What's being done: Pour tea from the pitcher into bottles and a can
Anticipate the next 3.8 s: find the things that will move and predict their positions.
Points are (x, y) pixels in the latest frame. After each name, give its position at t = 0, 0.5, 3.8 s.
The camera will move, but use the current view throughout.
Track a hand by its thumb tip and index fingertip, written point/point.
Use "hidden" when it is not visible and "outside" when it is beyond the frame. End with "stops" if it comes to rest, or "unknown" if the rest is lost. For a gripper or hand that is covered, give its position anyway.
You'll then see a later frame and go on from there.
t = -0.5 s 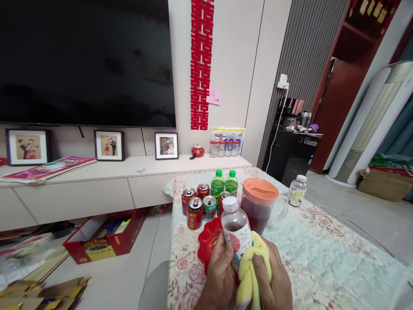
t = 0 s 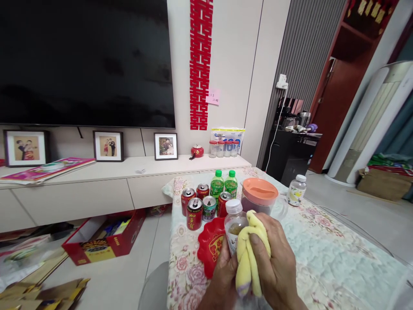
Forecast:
yellow cloth: (250, 254) (246, 259) (246, 276)
right hand: (256, 233)/(253, 216) (249, 243)/(249, 225) (246, 271)/(245, 258)

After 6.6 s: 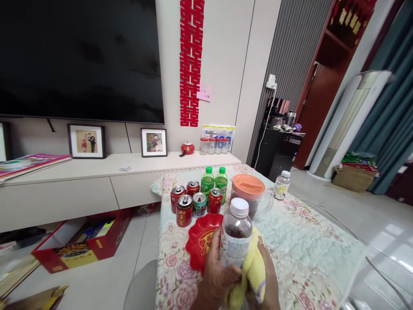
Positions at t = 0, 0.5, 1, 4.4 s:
clear tea bottle with white cap: (235, 238) (232, 241) (230, 244) (293, 188)
yellow cloth: hidden hidden (268, 262) (275, 282)

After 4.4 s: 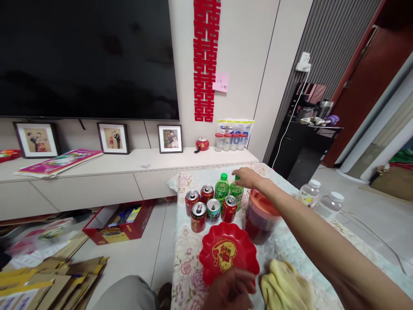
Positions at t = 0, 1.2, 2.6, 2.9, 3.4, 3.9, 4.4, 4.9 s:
green plastic bottle: (236, 192) (235, 254) (232, 246) (231, 247) (230, 244) (231, 240) (223, 240) (223, 240)
green bottle cap: hidden hidden hidden hidden hidden hidden (273, 233) (278, 249)
right hand: (232, 182)/(232, 176) (243, 243)/(244, 250) (240, 236)/(236, 238) (244, 238)/(235, 242) (243, 235)/(236, 236) (235, 227)/(238, 231) (270, 241)/(267, 234) (275, 243)/(275, 241)

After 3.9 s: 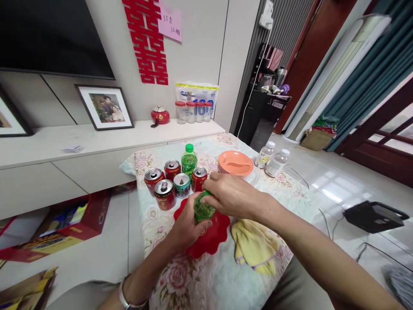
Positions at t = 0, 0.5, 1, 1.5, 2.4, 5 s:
green plastic bottle: (203, 208) (195, 210) (195, 210) (196, 210) (197, 207) (200, 207)
green bottle cap: hidden (242, 191) (244, 203) stops
clear pitcher with orange lid: (234, 172) (234, 172) (234, 172) (234, 172) (238, 179) (226, 198)
left hand: (210, 219)/(204, 195) (204, 218)/(195, 195) (204, 218)/(194, 194) (199, 219)/(194, 194) (201, 223)/(198, 195) (206, 228)/(201, 195)
right hand: (205, 196)/(208, 198) (239, 199)/(236, 194) (242, 199)/(242, 197) (257, 181)/(252, 180) (269, 166)/(275, 181) (259, 168)/(268, 169)

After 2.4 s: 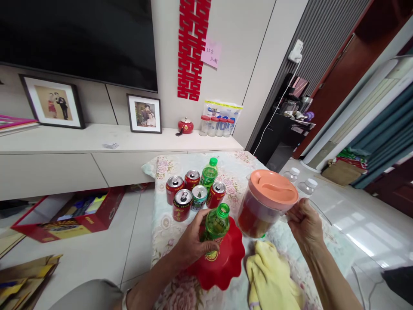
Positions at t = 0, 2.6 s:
clear pitcher with orange lid: (265, 205) (263, 226)
left hand: (221, 246)/(216, 212) (224, 254)/(219, 212)
right hand: (299, 196)/(304, 214) (299, 200)/(303, 201)

